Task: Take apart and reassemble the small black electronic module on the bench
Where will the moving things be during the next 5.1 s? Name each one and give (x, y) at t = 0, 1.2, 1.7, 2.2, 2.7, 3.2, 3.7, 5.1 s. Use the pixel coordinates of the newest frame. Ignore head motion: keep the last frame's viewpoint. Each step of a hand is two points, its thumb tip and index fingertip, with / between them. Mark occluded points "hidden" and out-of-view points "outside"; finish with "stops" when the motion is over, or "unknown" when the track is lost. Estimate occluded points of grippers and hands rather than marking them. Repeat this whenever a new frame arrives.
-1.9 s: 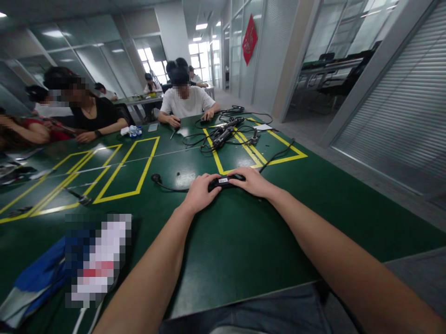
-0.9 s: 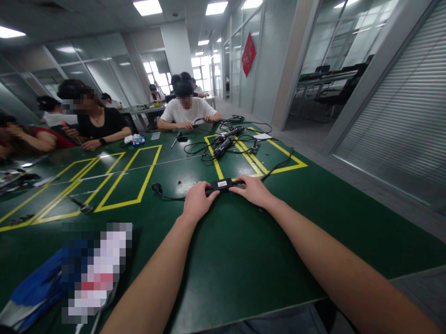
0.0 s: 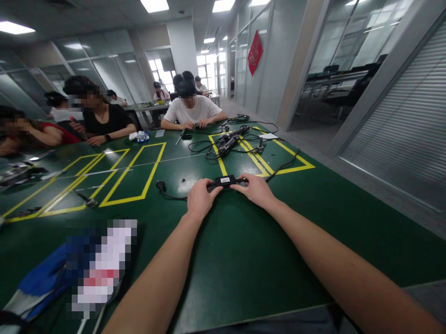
black casing half with white label: (225, 180) (226, 184) (220, 172) stops
left hand: (220, 187)/(214, 185) (224, 188)/(218, 183) (218, 187)/(206, 170) (215, 188)/(214, 189) (217, 193)/(215, 195) (214, 193)/(215, 188) stops
right hand: (230, 186)/(235, 184) (231, 191)/(236, 185) (233, 189)/(235, 183) (237, 181)/(232, 180) (237, 182)/(228, 179) (238, 183)/(229, 181) (237, 182)/(228, 180) (238, 187)/(229, 185)

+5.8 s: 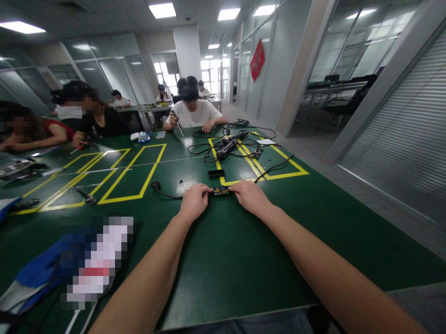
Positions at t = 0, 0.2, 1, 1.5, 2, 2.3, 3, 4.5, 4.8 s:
left hand: (206, 193)/(213, 192) (206, 193)/(214, 193) (207, 191)/(212, 190) (207, 191)/(212, 190) (208, 191)/(213, 190) (208, 191)/(214, 190) (211, 193)/(217, 192) (215, 191)/(218, 193) (216, 193)/(218, 195)

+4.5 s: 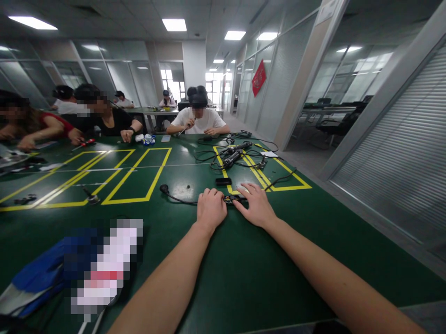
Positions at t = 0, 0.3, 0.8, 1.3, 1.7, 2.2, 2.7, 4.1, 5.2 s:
black casing half with white label: (223, 182) (223, 182) (223, 182) (223, 182) (223, 182) (223, 181) (225, 189) (232, 204) (232, 205)
left hand: (222, 199)/(223, 201) (222, 201)/(223, 202) (218, 201)/(221, 202) (237, 211)/(233, 202) (237, 211)/(231, 206) (218, 196)/(221, 199) (214, 195)/(215, 191) (233, 210)/(235, 202) (235, 212)/(236, 202)
right hand: (234, 200)/(234, 191) (234, 200)/(234, 192) (239, 198)/(239, 199) (239, 203)/(243, 208) (238, 199)/(239, 203) (231, 182)/(232, 180) (230, 187)/(228, 187) (243, 200)/(235, 202) (236, 212)/(231, 202)

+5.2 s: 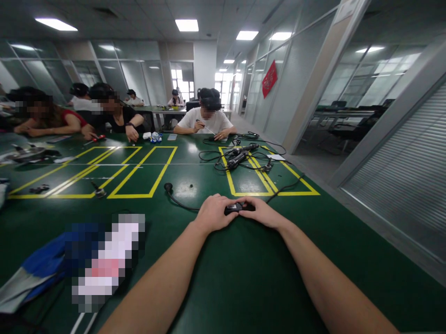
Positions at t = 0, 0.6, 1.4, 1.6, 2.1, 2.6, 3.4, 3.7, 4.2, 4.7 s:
left hand: (236, 214)/(238, 204) (235, 213)/(236, 201) (232, 212)/(237, 201) (232, 212)/(237, 202) (232, 212)/(238, 201) (232, 212)/(239, 201) (232, 211)/(235, 191) (232, 211)/(234, 197) stops

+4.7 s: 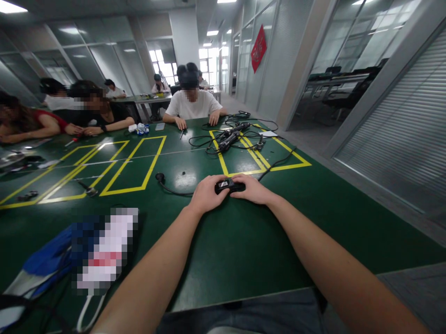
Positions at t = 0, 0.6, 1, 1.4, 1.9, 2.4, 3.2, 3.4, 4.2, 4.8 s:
left hand: (226, 190)/(227, 179) (226, 192)/(230, 184) (226, 194)/(230, 186) (226, 194)/(229, 177) (225, 193)/(228, 175) (224, 192)/(227, 181) (222, 192)/(224, 180) (214, 188)/(216, 181) (218, 183)/(213, 185) (219, 186)/(213, 183)
right hand: (229, 196)/(226, 184) (228, 195)/(225, 182) (228, 196)/(224, 183) (228, 195)/(225, 183) (228, 195)/(225, 183) (228, 195)/(225, 184) (228, 193)/(227, 184) (229, 193)/(233, 187) (230, 180)/(235, 182) (228, 179)/(233, 181)

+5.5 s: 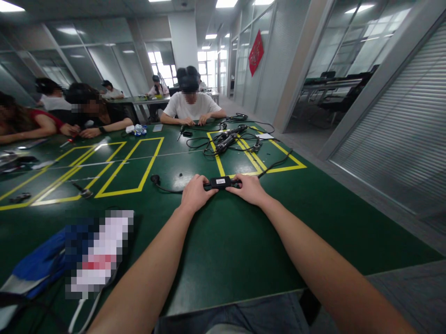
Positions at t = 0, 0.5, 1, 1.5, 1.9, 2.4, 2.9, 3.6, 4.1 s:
circuit board module with black power cable: (221, 184) (221, 182) (221, 184) (223, 180) (223, 180) (225, 181) (222, 193) (223, 189) (222, 185)
black casing half with white label: (221, 182) (221, 184) (223, 195) (227, 201) (226, 199) (216, 182) (196, 176) stops
plain black casing half: (221, 186) (215, 181) (209, 175) (209, 175) (209, 175) (209, 175) (209, 175) hidden hidden
left hand: (215, 190)/(209, 186) (214, 189)/(207, 185) (208, 188)/(208, 185) (223, 198)/(221, 195) (230, 202)/(224, 199) (208, 173)/(210, 181) (196, 181)/(195, 177) (217, 184)/(219, 187) (219, 189)/(217, 186)
right hand: (227, 189)/(231, 184) (228, 186)/(232, 183) (230, 184)/(231, 183) (232, 181)/(232, 180) (232, 181)/(232, 179) (232, 183)/(232, 183) (231, 193)/(235, 194) (233, 187)/(233, 186) (230, 184)/(227, 179)

